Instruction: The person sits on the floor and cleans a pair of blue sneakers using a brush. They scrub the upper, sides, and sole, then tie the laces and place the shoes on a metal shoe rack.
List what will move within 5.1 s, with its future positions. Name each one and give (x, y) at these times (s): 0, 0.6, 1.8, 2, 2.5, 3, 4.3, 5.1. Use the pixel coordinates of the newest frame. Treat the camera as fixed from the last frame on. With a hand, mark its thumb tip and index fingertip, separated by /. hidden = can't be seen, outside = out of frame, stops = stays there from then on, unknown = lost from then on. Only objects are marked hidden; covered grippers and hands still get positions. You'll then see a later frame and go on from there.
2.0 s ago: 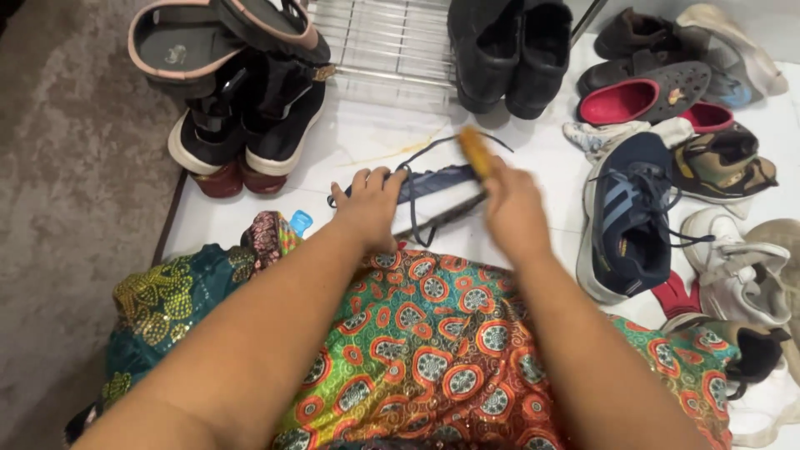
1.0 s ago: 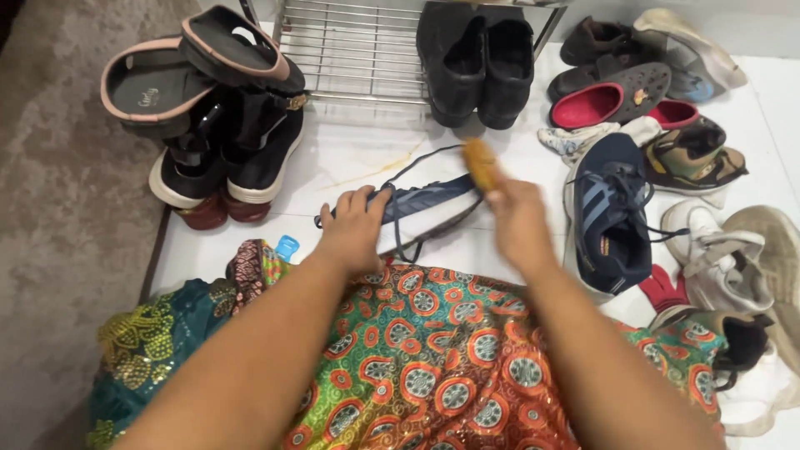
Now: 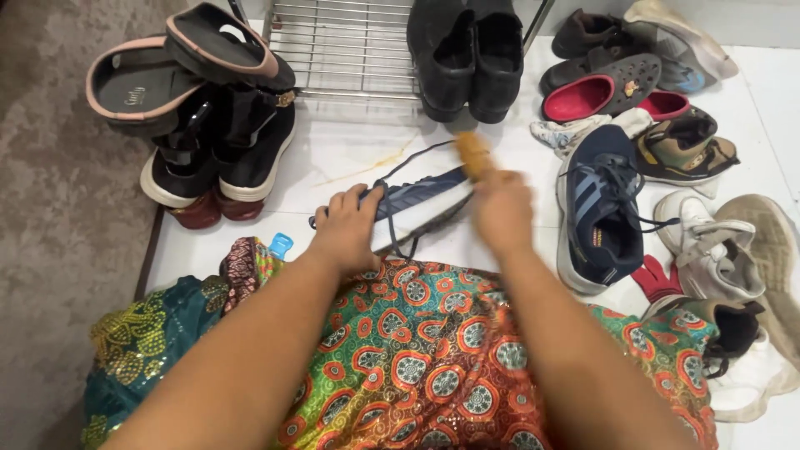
navy blue sneaker: (408, 207) (409, 201) (390, 210) (396, 198) (372, 200) (388, 177) (378, 203) (368, 198)
yellow wooden shoe brush: (475, 157) (488, 157) (456, 161) (546, 151) (393, 177) (347, 219) (423, 161) (398, 160)
left hand: (375, 270)/(378, 189) (378, 267)/(379, 184) (367, 206)/(366, 196) (350, 168)/(370, 194) (300, 173)/(350, 203) (312, 163)/(356, 200) (313, 168)/(354, 199) (323, 174)/(352, 197)
right hand: (479, 181)/(485, 167) (481, 176)/(488, 142) (454, 187)/(474, 157) (535, 150)/(556, 138) (409, 211)/(400, 174) (407, 235)/(379, 211) (436, 193)/(425, 158) (414, 187)/(402, 161)

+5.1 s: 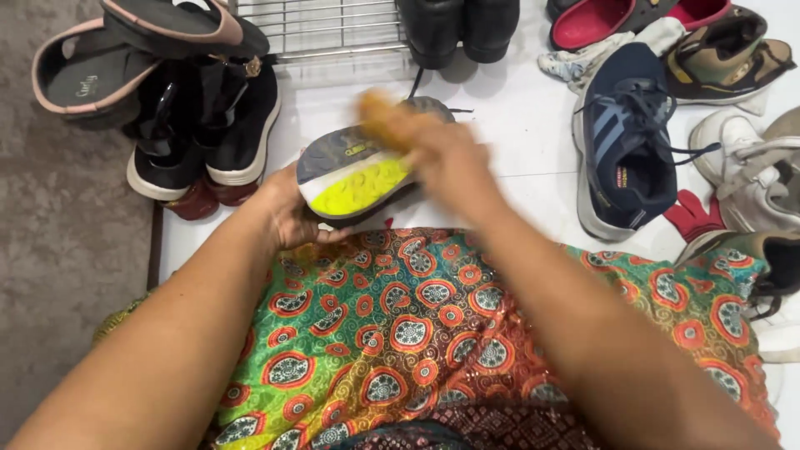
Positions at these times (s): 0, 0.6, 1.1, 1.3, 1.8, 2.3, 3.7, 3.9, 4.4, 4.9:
navy blue sneaker: (365, 169) (367, 164) (378, 136) (369, 147) (367, 146) (368, 151) (382, 162) (373, 168) (378, 162) (381, 158)
yellow wooden shoe brush: (390, 122) (416, 113) (465, 116) (414, 109) (393, 110) (411, 122) (456, 124) (400, 136) (448, 118) (474, 148)
left hand: (314, 147)/(349, 169) (321, 152)/(348, 171) (365, 198)/(311, 107) (363, 206)/(308, 121) (352, 199)/(314, 110) (339, 214)/(301, 125) (353, 207)/(346, 146) (355, 211)/(347, 147) (358, 214)/(345, 151) (355, 214)/(339, 150)
right hand: (411, 151)/(393, 122) (424, 154)/(425, 118) (468, 138)/(478, 102) (420, 149)/(421, 104) (414, 158)/(409, 120) (428, 159)/(420, 121) (444, 147)/(461, 105) (407, 174)/(413, 125) (441, 141)/(454, 110) (468, 156)/(483, 119)

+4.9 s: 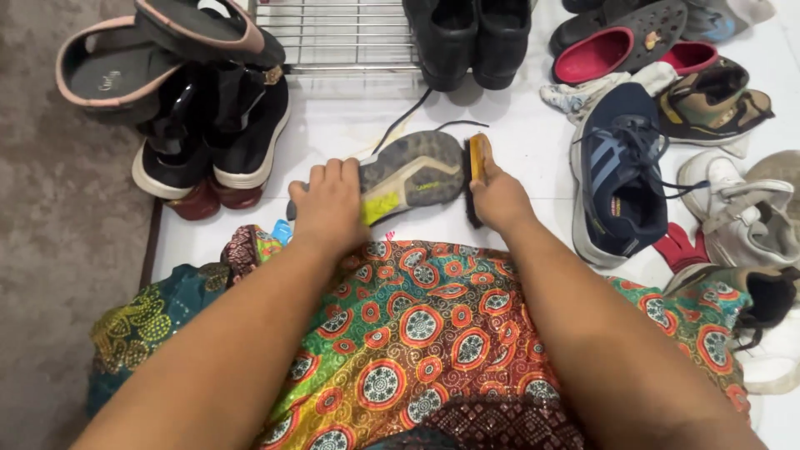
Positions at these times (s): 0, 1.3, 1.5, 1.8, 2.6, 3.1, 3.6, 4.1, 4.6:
yellow wooden shoe brush: (476, 172) (492, 162) (407, 159) (486, 170) (410, 157) (404, 149) (422, 144) (402, 159) (417, 155)
left hand: (361, 230)/(350, 168) (367, 237)/(355, 169) (368, 236)/(360, 171) (365, 237)/(355, 172) (368, 235)/(356, 174) (375, 239)/(360, 176) (378, 243)/(361, 183) (375, 240)/(363, 180) (381, 238)/(362, 166)
right hand: (471, 180)/(485, 146) (476, 174)/(487, 141) (417, 189)/(418, 147) (494, 185)/(499, 170) (421, 178)/(423, 140) (418, 189)/(419, 148) (431, 178)/(431, 140) (414, 200)/(417, 162) (425, 198)/(432, 156)

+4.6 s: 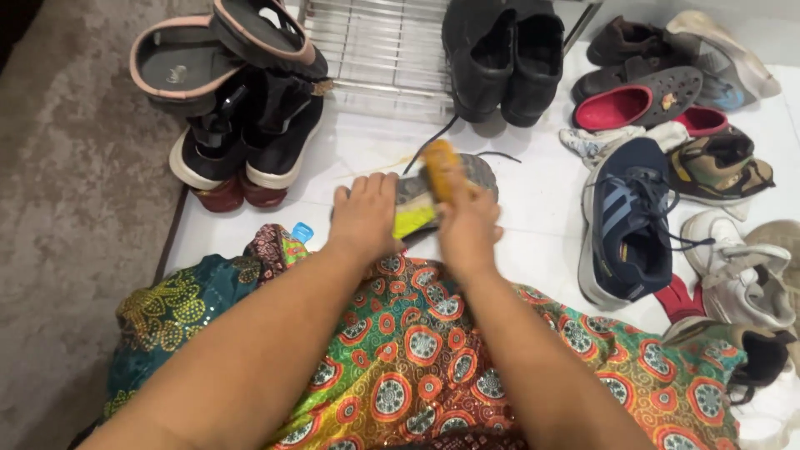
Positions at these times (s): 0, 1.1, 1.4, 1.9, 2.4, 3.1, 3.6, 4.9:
navy blue sneaker: (415, 202) (423, 226) (427, 222) (417, 219) (445, 194) (459, 169) (443, 161) (471, 191)
yellow wooden shoe brush: (442, 172) (442, 194) (489, 176) (434, 199) (419, 251) (419, 197) (447, 238) (522, 190)
left hand: (400, 248)/(390, 176) (405, 216)/(397, 199) (397, 209)/(395, 219) (391, 200)/(388, 222) (396, 182)/(419, 214) (410, 170)/(467, 185) (396, 166)/(452, 185) (421, 164)/(465, 215)
right hand: (445, 215)/(457, 175) (453, 223)/(459, 190) (490, 206)/(492, 182) (452, 245)/(451, 209) (425, 282)/(436, 233) (424, 244)/(441, 190) (440, 274)/(460, 222) (515, 197)/(515, 192)

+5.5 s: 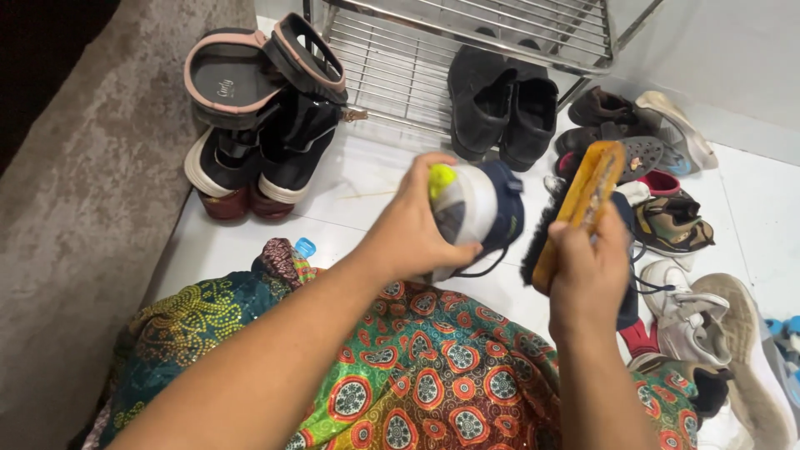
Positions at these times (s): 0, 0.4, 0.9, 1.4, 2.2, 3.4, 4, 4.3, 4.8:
navy blue sneaker: (478, 210) (463, 210) (462, 213) (469, 211) (409, 190) (385, 255) (404, 243) (412, 242) (426, 247)
yellow wooden shoe brush: (576, 215) (508, 141) (499, 140) (487, 124) (473, 259) (448, 237) (465, 221) (486, 213) (417, 245)
left hand: (477, 249)/(449, 157) (471, 246)/(445, 152) (464, 252)/(441, 161) (470, 257)/(445, 160) (404, 200)/(345, 167) (350, 303)/(351, 249) (373, 264)/(360, 249) (378, 266)/(366, 250) (369, 284)/(359, 258)
right hand: (564, 227)/(565, 211) (502, 184)/(522, 152) (486, 179)/(520, 123) (485, 159)/(519, 109) (457, 254)/(482, 210) (449, 264)/(461, 226) (481, 246)/(472, 210) (493, 234)/(485, 202) (458, 268)/(436, 234)

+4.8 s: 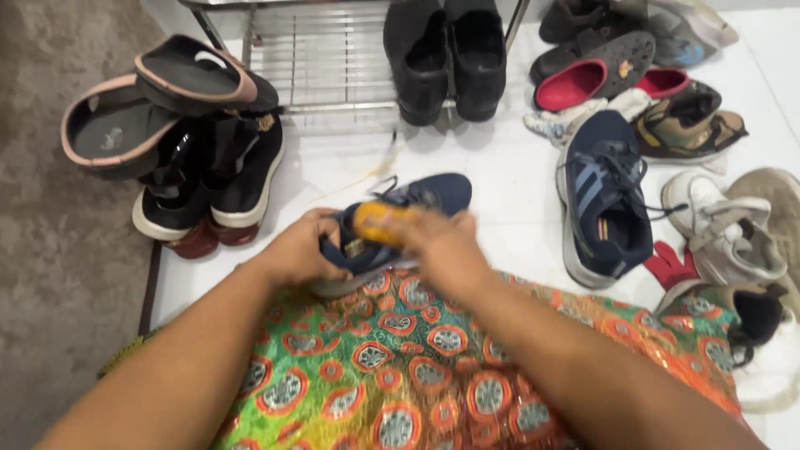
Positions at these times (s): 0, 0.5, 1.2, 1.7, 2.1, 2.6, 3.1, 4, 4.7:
navy blue sneaker: (398, 225) (396, 216) (391, 211) (391, 206) (401, 201) (404, 203) (400, 205) (401, 186) (394, 208)
yellow wooden shoe brush: (388, 225) (468, 170) (440, 175) (462, 162) (484, 154) (495, 163) (425, 174) (472, 168) (450, 157)
left hand: (348, 278)/(331, 255) (356, 281)/(348, 237) (355, 276)/(339, 211) (355, 271)/(339, 201) (357, 264)/(354, 195) (348, 236)/(368, 195) (344, 258)/(366, 195) (360, 254)/(342, 193) (354, 236)/(388, 196)
right hand: (437, 237)/(402, 209) (473, 200)/(474, 168) (451, 213)/(455, 192) (469, 202)/(468, 171) (489, 181)/(490, 144) (492, 190)/(491, 157) (443, 200)/(436, 181) (470, 193)/(481, 160) (456, 187)/(458, 151)

